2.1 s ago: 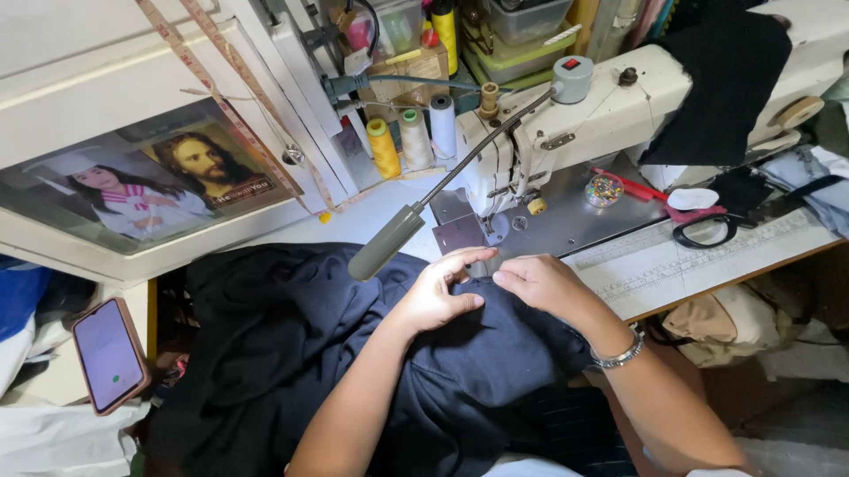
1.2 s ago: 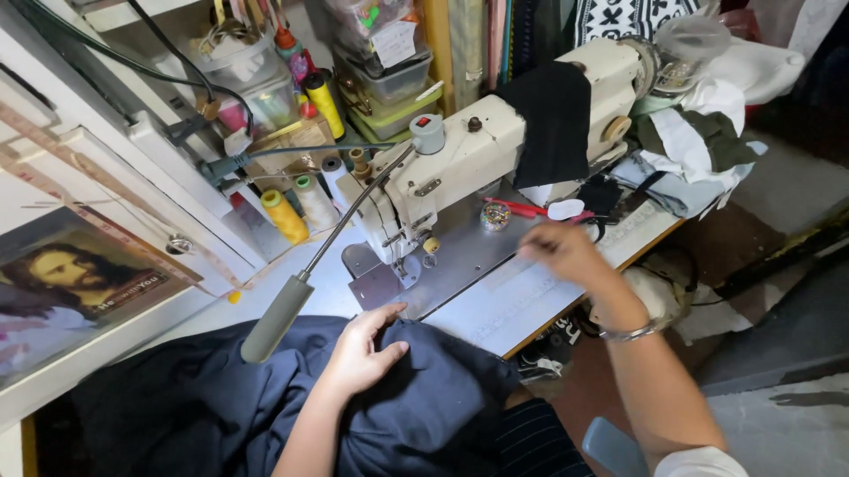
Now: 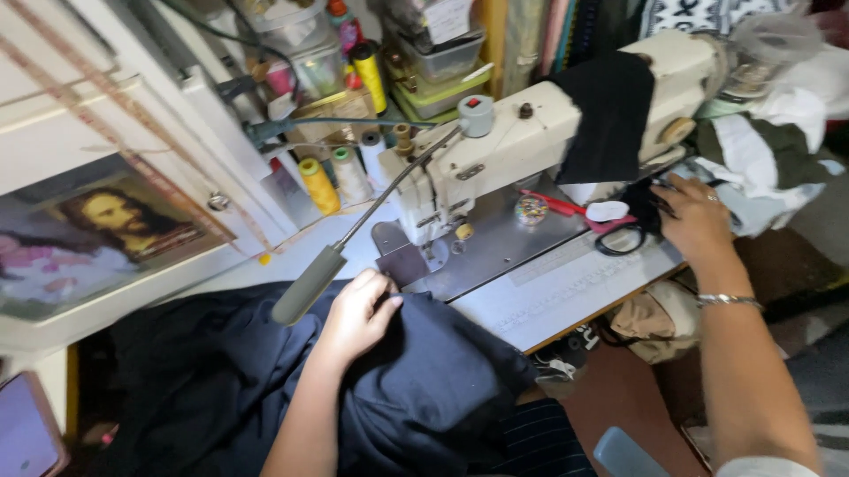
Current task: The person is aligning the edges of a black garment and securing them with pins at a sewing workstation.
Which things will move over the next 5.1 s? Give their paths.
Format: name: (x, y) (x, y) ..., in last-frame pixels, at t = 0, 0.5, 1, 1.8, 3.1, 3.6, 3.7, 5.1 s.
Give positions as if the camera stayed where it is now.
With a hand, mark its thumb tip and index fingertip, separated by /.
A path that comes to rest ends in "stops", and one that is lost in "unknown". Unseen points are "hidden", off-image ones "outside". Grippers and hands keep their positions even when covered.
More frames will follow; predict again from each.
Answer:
black garment: (312, 384) (315, 404) (314, 408) (363, 472) (335, 407) (345, 402) (343, 402) (360, 384)
red thread snips: (662, 200) (519, 305) (530, 293) stops
left hand: (398, 299)/(391, 299) (383, 327)/(385, 340) (400, 308)/(387, 293) (368, 433)/(357, 418) (461, 435)/(432, 408) (310, 313)/(303, 301) (308, 311)/(297, 294) (341, 293)/(320, 262)
right hand: (665, 212)/(652, 185) (521, 312)/(523, 279) (455, 344)/(458, 327) (539, 338)/(526, 330) (493, 282)/(494, 266) (516, 345)/(504, 342) (524, 324)/(515, 320) (484, 299)/(493, 287)

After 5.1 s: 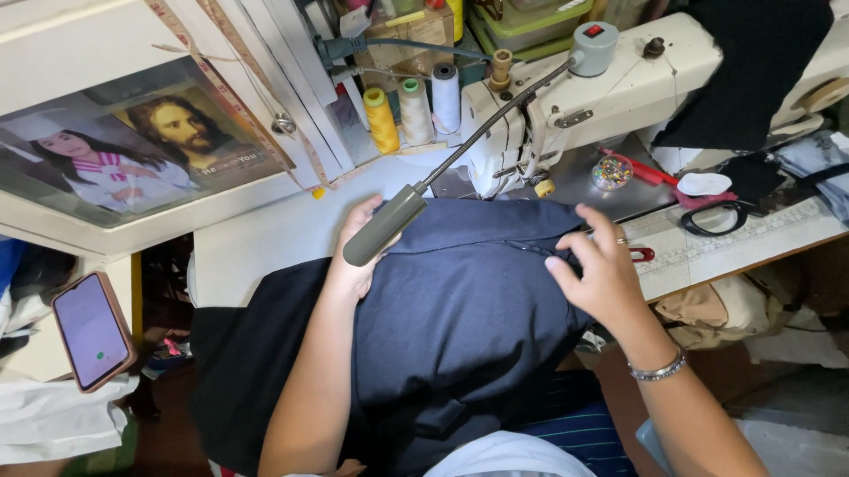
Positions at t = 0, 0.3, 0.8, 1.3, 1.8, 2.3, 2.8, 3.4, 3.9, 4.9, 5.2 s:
black garment: (411, 325) (412, 325) (411, 327) (414, 327) (409, 333) (399, 350) (400, 347) (398, 356) (402, 357) stops
left hand: (399, 233)/(379, 198) (386, 224)/(384, 203) (378, 227)/(389, 210) (405, 254)/(409, 262) (397, 257)/(390, 251) (369, 293)/(380, 288) (392, 247)/(383, 225) (411, 261)/(403, 247) (404, 290)/(403, 269) (410, 309)/(410, 306) (417, 314)/(423, 303)
right hand: (550, 258)/(564, 246) (561, 240)/(566, 241) (577, 236)/(577, 233) (550, 240)/(537, 222) (533, 231)/(528, 227) (539, 333)/(529, 332) (600, 332)/(578, 324) (552, 308)/(549, 285) (516, 261)/(516, 253) (479, 278)/(460, 270) (482, 274)/(478, 267)

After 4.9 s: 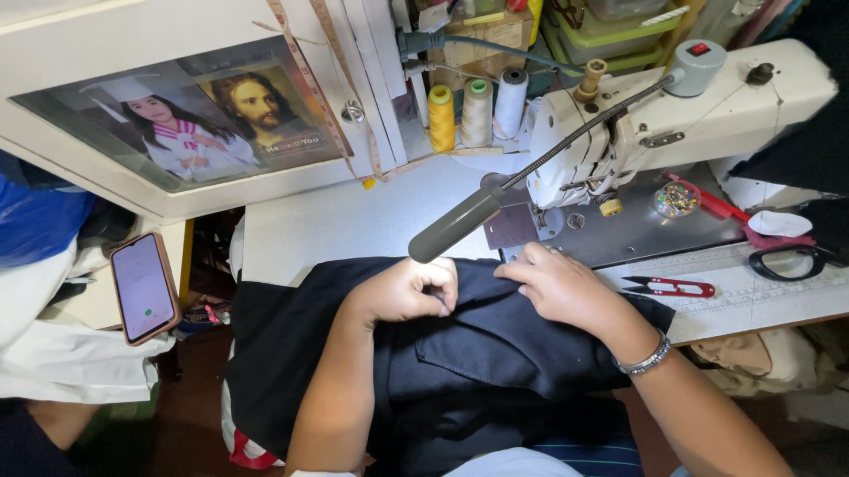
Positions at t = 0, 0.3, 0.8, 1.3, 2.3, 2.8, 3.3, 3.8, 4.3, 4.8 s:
left hand: (453, 312)/(454, 309) (458, 318)/(466, 307) (442, 273)/(436, 255) (441, 269)/(435, 257) (441, 258)/(433, 254) (445, 257)/(443, 243) (443, 267)/(441, 239) (444, 258)/(439, 240) (441, 260)/(448, 260) (444, 260)/(442, 255)
right hand: (523, 290)/(504, 279) (527, 287)/(523, 278) (531, 280)/(531, 271) (538, 278)/(535, 258) (532, 276)/(528, 271) (536, 280)/(533, 272) (534, 276)/(527, 270) (533, 275)/(527, 269) (690, 204)/(693, 206) (680, 198)/(686, 202)

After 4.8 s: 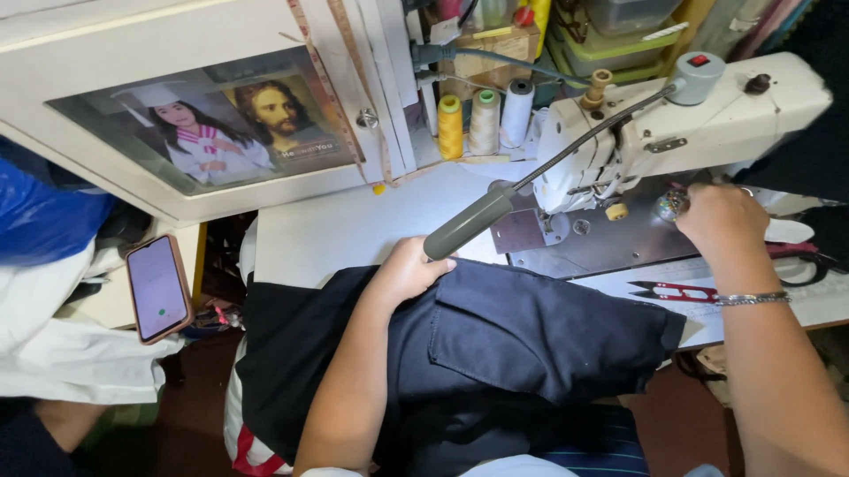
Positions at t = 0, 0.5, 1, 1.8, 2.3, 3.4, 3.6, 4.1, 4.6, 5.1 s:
sewing pin: hidden hidden (464, 272) (474, 265) (473, 261) (471, 260) (471, 261) (469, 258) stops
left hand: (453, 262)/(451, 258) (452, 264)/(447, 264) (449, 263)/(458, 259) (447, 256)/(453, 263) (447, 255)/(449, 265) (450, 265)/(457, 256) (452, 265)/(461, 249) (460, 268)/(464, 249) (464, 270)/(468, 249) (445, 255)/(451, 243)
right hand: (685, 204)/(690, 208) (633, 278)/(627, 287) (477, 274)/(485, 280) (484, 265)/(492, 274) (485, 262)/(493, 271) (478, 264)/(481, 266) (481, 259)/(482, 265) (481, 264)/(483, 268) (477, 268)/(484, 273) (554, 300)/(544, 273)

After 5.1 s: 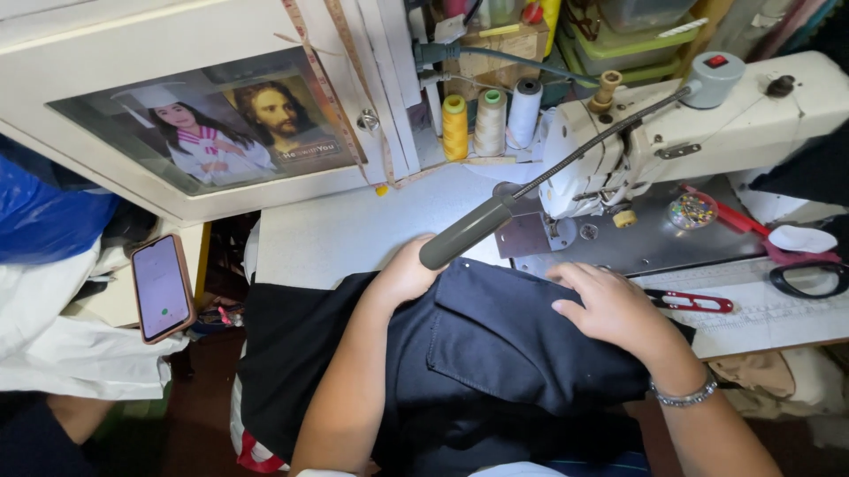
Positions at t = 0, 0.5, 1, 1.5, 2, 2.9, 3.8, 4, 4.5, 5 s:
black garment: (444, 364) (450, 371) (449, 361) (449, 360) (441, 361) (470, 357) (453, 346) (454, 338) (458, 331) (459, 330)
left hand: (448, 258)/(455, 245) (516, 288)/(517, 271) (505, 271)/(500, 270) (504, 265)/(498, 265) (502, 264)/(492, 266) (444, 238)/(426, 234) (519, 342)/(528, 294) (498, 321)/(507, 273) (498, 277)/(489, 252) (494, 277)/(489, 272)
right hand: (560, 306)/(550, 278) (566, 291)/(564, 279) (597, 426)/(605, 414) (482, 358)/(473, 358) (601, 391)/(612, 383) (683, 393)/(707, 392) (533, 271)/(522, 251) (528, 271)/(523, 259) (530, 268)/(525, 256) (528, 268)/(517, 258)

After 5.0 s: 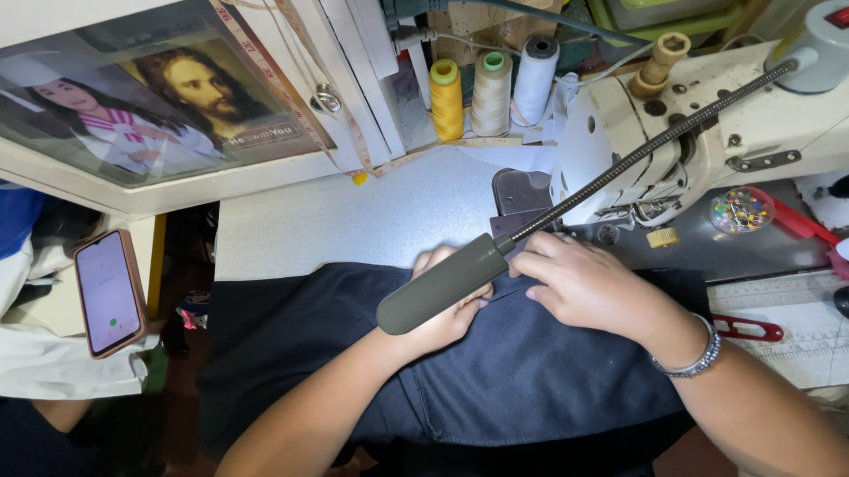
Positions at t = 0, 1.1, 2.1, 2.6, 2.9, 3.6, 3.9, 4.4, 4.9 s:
left hand: (488, 301)/(481, 294) (473, 300)/(475, 295) (499, 283)/(498, 286) (506, 302)/(511, 294) (511, 305)/(515, 296) (517, 307)/(514, 309) (515, 299)/(514, 302) (513, 302)/(514, 287) (490, 301)/(485, 283)
right hand: (530, 291)/(517, 276) (521, 291)/(520, 284) (548, 300)/(537, 314) (549, 291)/(546, 307) (551, 286)/(551, 308) (556, 291)/(554, 311) (545, 303)/(544, 300) (531, 297)/(543, 295) (534, 282)/(546, 287)

